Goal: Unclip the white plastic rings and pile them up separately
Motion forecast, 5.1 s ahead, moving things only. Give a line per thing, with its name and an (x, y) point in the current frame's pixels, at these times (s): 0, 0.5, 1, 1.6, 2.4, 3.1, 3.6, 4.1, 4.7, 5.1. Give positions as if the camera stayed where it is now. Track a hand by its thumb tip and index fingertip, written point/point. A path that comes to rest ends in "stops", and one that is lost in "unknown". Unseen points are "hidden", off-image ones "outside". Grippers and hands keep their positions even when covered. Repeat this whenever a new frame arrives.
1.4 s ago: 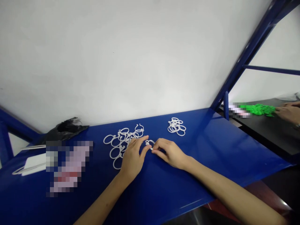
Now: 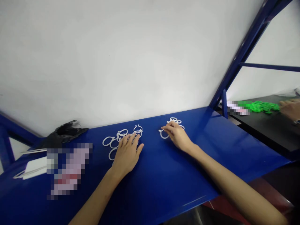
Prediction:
white plastic ring: (165, 133) (170, 116) (168, 120) stops
white plastic ring: hidden (141, 140) (143, 142) (150, 144) (152, 152) (155, 153) (156, 161) (157, 140) (165, 125) (161, 124)
left hand: (142, 144)/(140, 136) (141, 145)/(141, 145) (143, 145)/(143, 146) (150, 149)/(152, 150) (154, 156)/(154, 147) (150, 148)/(149, 155) (152, 152)/(150, 157) (148, 147)/(145, 144) (147, 146)/(144, 137) (147, 148)/(146, 142)
right hand: (165, 129)/(161, 129) (170, 114)/(169, 115) (174, 118)/(170, 121) (155, 144)/(152, 139) (155, 148)/(153, 149) (154, 147)/(154, 150) (154, 155)/(154, 159) (159, 142)/(158, 142) (170, 124)/(166, 123) (149, 135)/(144, 132)

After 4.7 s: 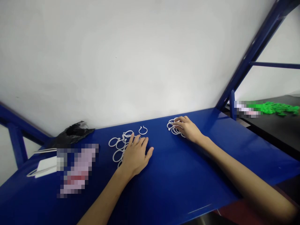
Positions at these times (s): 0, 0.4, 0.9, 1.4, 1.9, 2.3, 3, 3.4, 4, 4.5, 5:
white plastic ring: (143, 131) (143, 131) (152, 143) (154, 151) (156, 160) (158, 150) (176, 128) hidden hidden hidden hidden
white plastic ring: hidden hidden hidden hidden hidden hidden hidden (144, 144) (155, 147) (156, 149) (158, 153)
white plastic ring: hidden hidden hidden hidden hidden hidden (139, 144) (149, 142) (153, 142) stops
left hand: (153, 147)/(149, 138) (152, 150)/(152, 143) (148, 143)/(146, 137) (153, 147)/(154, 142) (155, 150)/(152, 154) (154, 150)/(153, 148) (140, 147)/(143, 142) (145, 147)/(145, 141) (152, 151)/(155, 142) (152, 147)/(148, 150) (155, 151)/(151, 155)
right hand: (176, 126)/(172, 125) (154, 137)/(150, 134) (155, 148)/(155, 149) (157, 150)/(157, 148) (158, 154)/(157, 158) (160, 147)/(158, 148) (174, 127)/(171, 126) (158, 144)/(154, 137) (159, 146)/(156, 145) (157, 152)/(153, 151) (158, 148)/(150, 145)

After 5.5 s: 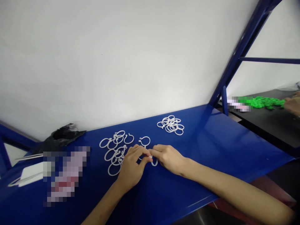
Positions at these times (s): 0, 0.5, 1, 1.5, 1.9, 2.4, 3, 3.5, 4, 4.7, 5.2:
white plastic ring: (154, 161) (149, 148) (157, 129) (164, 127) stops
white plastic ring: (143, 154) (143, 154) (143, 154) (143, 154) (145, 157) (153, 155) (153, 155) (152, 163) (181, 123) stops
white plastic ring: (145, 141) (145, 141) (145, 141) (145, 141) (145, 141) (145, 141) (145, 141) (145, 141) (145, 144) (147, 145) (149, 148)
left hand: (148, 153)/(149, 157) (150, 152)/(149, 154) (150, 150)/(148, 144) (143, 150)/(146, 145) (143, 149)/(144, 150) (148, 150)/(148, 143) (148, 149)/(144, 152) (148, 148)/(147, 153) (142, 150)/(144, 147) (145, 151)/(146, 146) (143, 150)/(148, 150)
right hand: (152, 154)/(148, 156) (155, 147)/(146, 140) (162, 130)/(161, 129) (168, 125)/(166, 125) (165, 126)/(164, 125) (153, 150)/(149, 150) (152, 150)/(147, 149) (150, 159)/(148, 160) (180, 118)/(176, 120) (183, 119)/(184, 121) (184, 117)/(184, 115)

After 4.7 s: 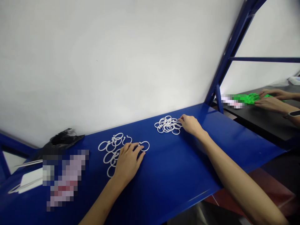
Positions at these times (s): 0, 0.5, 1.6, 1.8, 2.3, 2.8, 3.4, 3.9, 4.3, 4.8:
white plastic ring: (144, 146) (147, 149) (150, 157) (149, 158) (152, 155) (171, 131) (173, 136) stops
white plastic ring: (127, 141) (127, 141) (127, 141) (127, 141) (127, 141) (129, 143) (132, 146) (143, 148) (148, 150) (149, 162)
left hand: (143, 152)/(144, 147) (141, 151)/(146, 151) (142, 150)/(145, 144) (140, 150)/(146, 148) (143, 149)/(144, 149) (133, 148)/(133, 145) (133, 148)/(134, 150) (147, 153)/(147, 153) (147, 152)/(149, 145) (146, 151)/(144, 157)
right hand: (180, 119)/(181, 121) (180, 117)/(180, 115) (150, 152)/(150, 154) (150, 153)/(149, 156) (151, 151)/(149, 154) (169, 138)/(170, 136) (173, 131)/(172, 132) (149, 149)/(149, 150) (149, 147)/(149, 148) (149, 156)/(146, 160)

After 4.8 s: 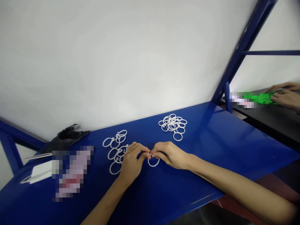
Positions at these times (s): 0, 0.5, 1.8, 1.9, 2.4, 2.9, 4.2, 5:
white plastic ring: (153, 161) (170, 134) stops
white plastic ring: hidden hidden (131, 146) (134, 145) (151, 148) (155, 161) (168, 130) hidden
white plastic ring: hidden hidden (133, 160) (135, 158) (143, 152) (144, 151) (151, 152) (151, 151)
left hand: (150, 149)/(148, 155) (138, 146)/(137, 143) (133, 144)/(134, 145) (137, 143)/(137, 144) (150, 149)/(148, 145) (150, 151)/(149, 155) (144, 145)/(140, 150) (156, 157)/(153, 144)
right hand: (153, 154)/(150, 158) (170, 130)/(167, 130) (166, 133)/(167, 134) (158, 144)/(159, 142) (154, 150)/(152, 151) (157, 154)/(150, 158) (164, 129)/(165, 130) (153, 148)/(154, 150)

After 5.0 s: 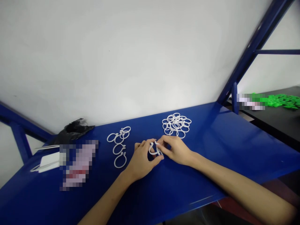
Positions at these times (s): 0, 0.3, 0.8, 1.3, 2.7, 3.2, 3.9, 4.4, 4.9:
white plastic ring: (154, 149) (156, 143) (164, 133) (168, 131) stops
white plastic ring: (155, 150) (154, 145) (153, 145) (157, 148) (159, 155) (176, 123) hidden hidden hidden
white plastic ring: hidden hidden hidden (150, 150) (151, 153) (153, 154) (154, 150) (155, 148) (160, 151)
left hand: (159, 155)/(156, 142) (153, 149)/(152, 134) (146, 145)/(148, 147) (148, 145)/(154, 138) (150, 147)/(156, 141) (154, 154)/(158, 149) (154, 151)/(157, 149) (154, 149)/(152, 150) (153, 148)/(153, 144)
right hand: (157, 146)/(158, 148) (160, 140)/(160, 141) (166, 130)/(166, 131) (158, 144)/(158, 144) (157, 150)/(156, 152) (174, 122)/(173, 120) (159, 155)/(153, 142) (158, 149)/(154, 144) (160, 147)/(156, 146)

